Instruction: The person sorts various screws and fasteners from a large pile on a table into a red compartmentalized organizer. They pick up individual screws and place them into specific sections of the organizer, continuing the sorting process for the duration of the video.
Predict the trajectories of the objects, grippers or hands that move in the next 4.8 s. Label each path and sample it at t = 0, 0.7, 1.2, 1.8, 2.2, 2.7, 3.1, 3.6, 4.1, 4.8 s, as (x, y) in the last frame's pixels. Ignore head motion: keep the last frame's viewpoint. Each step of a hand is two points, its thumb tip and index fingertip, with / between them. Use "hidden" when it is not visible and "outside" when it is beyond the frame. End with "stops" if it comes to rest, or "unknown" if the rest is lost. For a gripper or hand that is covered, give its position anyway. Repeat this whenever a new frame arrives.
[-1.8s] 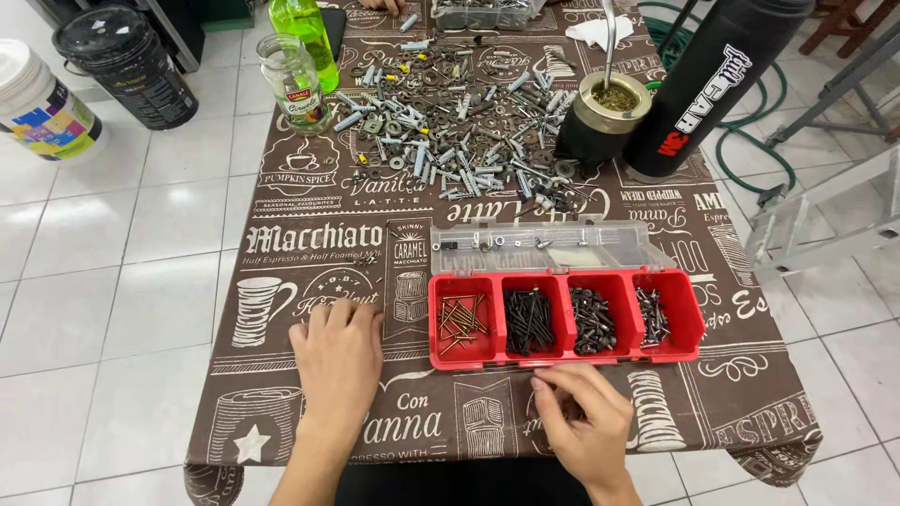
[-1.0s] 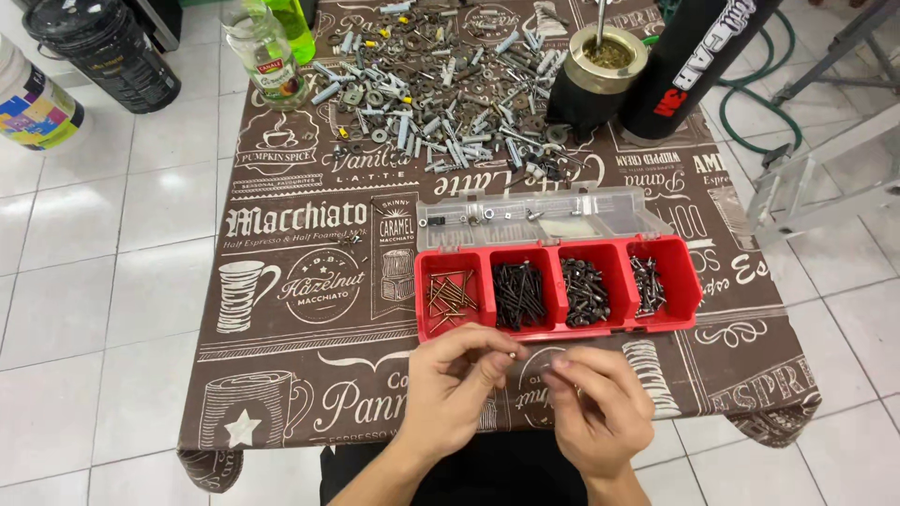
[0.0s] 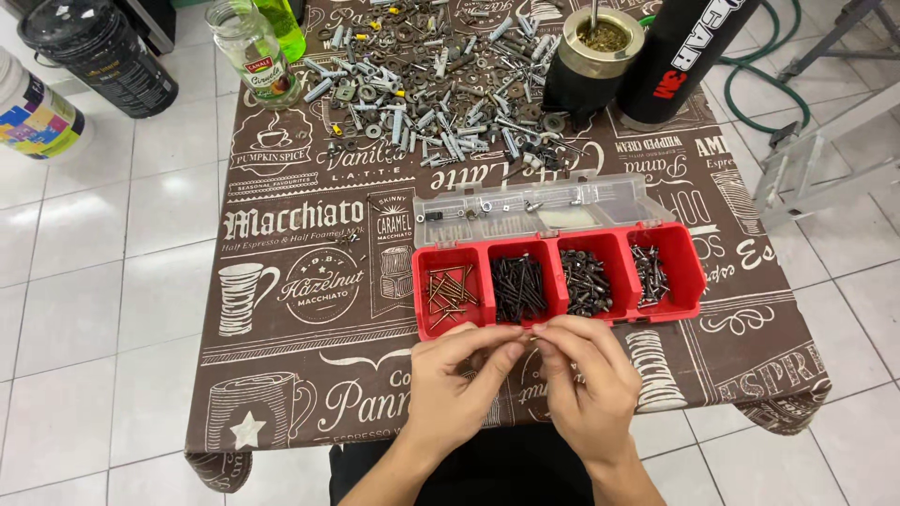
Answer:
small metal screw: (530, 336) (658, 285) hidden hidden hidden hidden hidden hidden hidden hidden
small metal screw: hidden hidden hidden hidden hidden (508, 317) (626, 286) hidden hidden hidden
left hand: (521, 353)/(525, 340) (445, 292)/(451, 282) (410, 313)/(410, 294) (341, 244)/(334, 232) (338, 249)/(341, 244) (499, 320)/(500, 315) (492, 322)/(484, 312) (489, 329)/(482, 328) (411, 306)/(411, 309) (327, 249)/(324, 231)
right hand: (547, 347)/(539, 335) (662, 296)/(662, 283) (552, 336)/(542, 332) (542, 322)/(535, 317) (540, 320)/(531, 319) (511, 348)/(521, 323) (622, 299)/(628, 292) (624, 279)/(620, 275) (512, 337)/(513, 332) (506, 329)/(513, 324)

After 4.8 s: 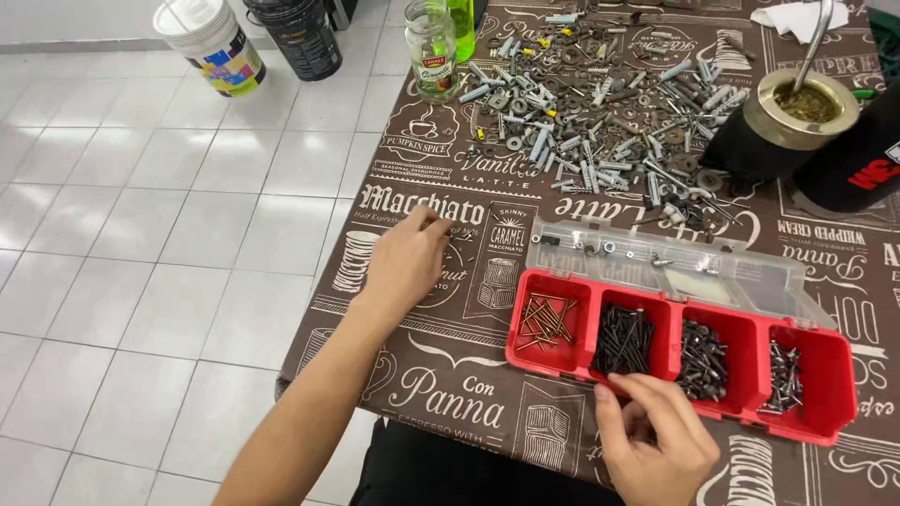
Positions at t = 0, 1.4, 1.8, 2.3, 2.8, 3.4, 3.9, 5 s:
small metal screw: hidden (677, 394) (821, 391) hidden hidden hidden hidden hidden
small metal screw: hidden hidden hidden hidden hidden (564, 272) (598, 352) (788, 379)
left hand: (445, 246)/(447, 228) (581, 351)/(577, 337) (545, 315)/(544, 308) (520, 306)/(525, 302) (504, 217)/(484, 215) (566, 287)/(550, 273) (603, 376)/(589, 353) (603, 355)/(576, 351)
right hand: (605, 387)/(614, 384) (668, 410)/(673, 399) (819, 405)/(829, 397) (631, 371)/(633, 364) (625, 381)/(624, 374) (626, 376)/(627, 369) (600, 370)/(601, 354) (710, 401)/(710, 398)

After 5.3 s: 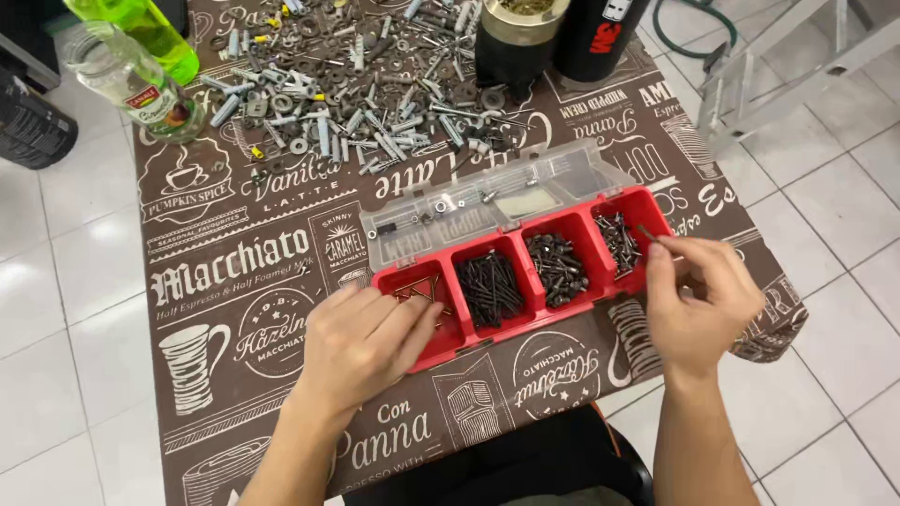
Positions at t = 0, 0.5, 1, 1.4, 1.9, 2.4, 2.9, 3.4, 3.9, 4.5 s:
small metal screw: hidden hidden hidden hidden hidden hidden (440, 314) (471, 334) (477, 335) (536, 306)
left hand: (438, 308)/(420, 318) (405, 309)/(422, 308) (345, 308)/(373, 319) (324, 290)/(346, 281) (292, 284)/(281, 275) (304, 274)/(300, 277) (433, 326)/(434, 323) (464, 347)/(455, 341) (474, 348)/(464, 345) (435, 313)/(429, 315)
right hand: (663, 248)/(660, 249) (585, 273)/(587, 274) (532, 305)/(536, 305) (524, 313)/(525, 313) (551, 313)/(545, 328) (537, 319)/(535, 333) (492, 326)/(500, 320) (484, 335)/(490, 324) (486, 340)/(487, 335) (540, 314)/(540, 311)

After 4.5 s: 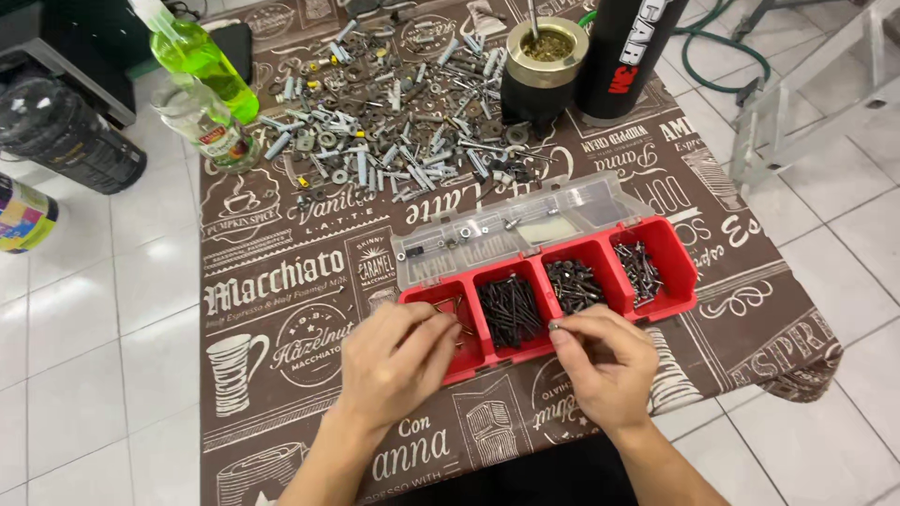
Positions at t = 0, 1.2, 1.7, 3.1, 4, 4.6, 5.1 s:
small metal screw: (553, 326) (618, 305) (602, 313) hidden hidden hidden hidden
small metal screw: hidden hidden hidden hidden (386, 296) (496, 363) hidden
left hand: (455, 327)/(449, 329) (447, 314)/(445, 317) (449, 317)/(444, 318) (316, 299)/(314, 291) (383, 303)/(390, 298) (491, 371)/(490, 364) (330, 301)/(328, 297)
right hand: (556, 333)/(556, 331) (620, 313)/(621, 314) (605, 324)/(606, 322) (487, 392)/(497, 400) (493, 381)/(496, 384) (503, 373)/(499, 374) (576, 303)/(573, 300)

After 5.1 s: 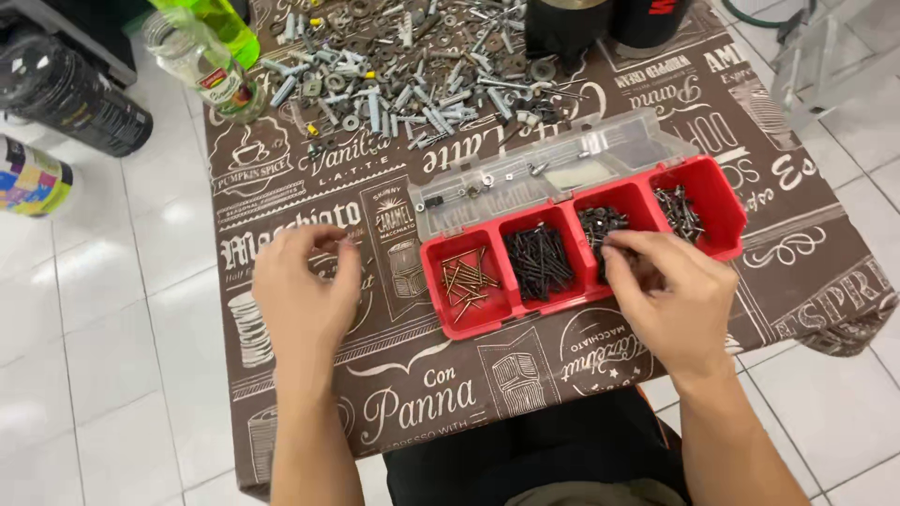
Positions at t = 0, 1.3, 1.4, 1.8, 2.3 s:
small metal screw: hidden (534, 308) (548, 307) (685, 234) hidden
left hand: (347, 250)/(345, 246) (526, 313)/(531, 313) (539, 317)/(547, 313) (431, 346)/(433, 348) (369, 220)/(360, 226)
right hand: (610, 249)/(608, 246) (541, 319)/(537, 312) (553, 321)/(551, 319) (692, 244)/(692, 220) (672, 263)/(663, 254)

